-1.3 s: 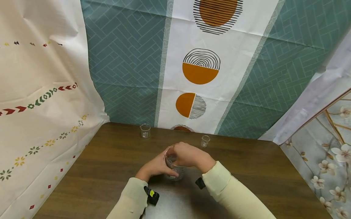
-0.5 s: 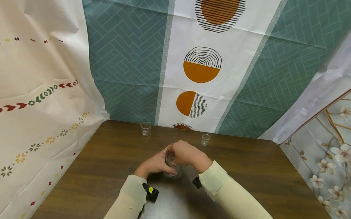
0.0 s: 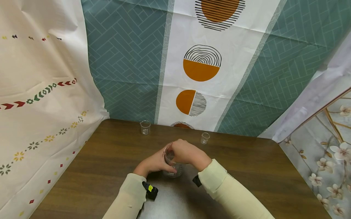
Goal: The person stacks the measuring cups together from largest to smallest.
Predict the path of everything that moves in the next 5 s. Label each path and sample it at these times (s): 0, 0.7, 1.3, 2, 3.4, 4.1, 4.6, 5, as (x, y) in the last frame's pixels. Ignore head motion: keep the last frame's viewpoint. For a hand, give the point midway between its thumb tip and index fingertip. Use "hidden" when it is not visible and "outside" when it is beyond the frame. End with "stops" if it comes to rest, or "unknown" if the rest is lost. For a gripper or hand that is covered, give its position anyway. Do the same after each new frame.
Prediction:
right hand: (167, 160) (167, 160) (167, 160) (167, 161) (169, 160) (174, 155) (173, 145) (171, 138)

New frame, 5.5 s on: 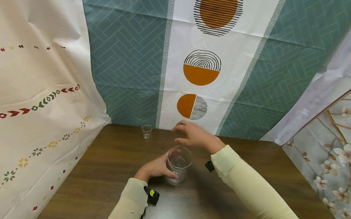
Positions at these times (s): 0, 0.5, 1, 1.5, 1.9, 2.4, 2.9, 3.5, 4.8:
right hand: (172, 137) (168, 134) (162, 130) (159, 126) (156, 125) (153, 124) (149, 123) (147, 121) (142, 120)

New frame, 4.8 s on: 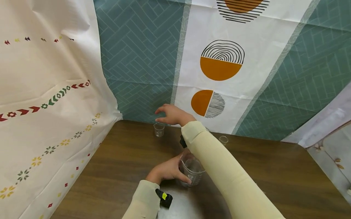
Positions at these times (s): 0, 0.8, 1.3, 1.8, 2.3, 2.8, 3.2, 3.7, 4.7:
small clear measuring cup: (159, 130) (159, 130) (159, 130) (158, 131) (158, 131) (159, 130) (161, 127) (167, 124) (179, 126)
right hand: (154, 118) (151, 121) (152, 124) (151, 128) (152, 128) (153, 128) (155, 124) (161, 121) (171, 121)

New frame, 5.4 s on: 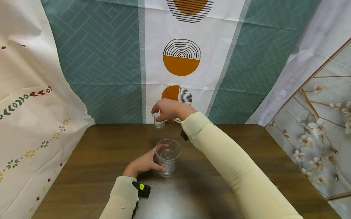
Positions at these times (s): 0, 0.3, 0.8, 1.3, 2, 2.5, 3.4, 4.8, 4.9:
small clear measuring cup: (159, 121) (163, 122) (164, 123) (166, 125) (167, 131) (168, 136) (167, 149) (163, 155) (164, 155)
right hand: (152, 117) (156, 117) (157, 120) (158, 122) (161, 127) (161, 133) (161, 144) (161, 154) (161, 154)

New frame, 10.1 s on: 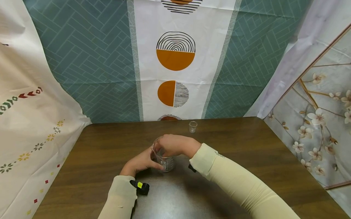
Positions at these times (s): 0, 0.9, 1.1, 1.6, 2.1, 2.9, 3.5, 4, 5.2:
right hand: (157, 156) (157, 157) (157, 157) (158, 156) (158, 156) (160, 152) (162, 147) (165, 142) (174, 135)

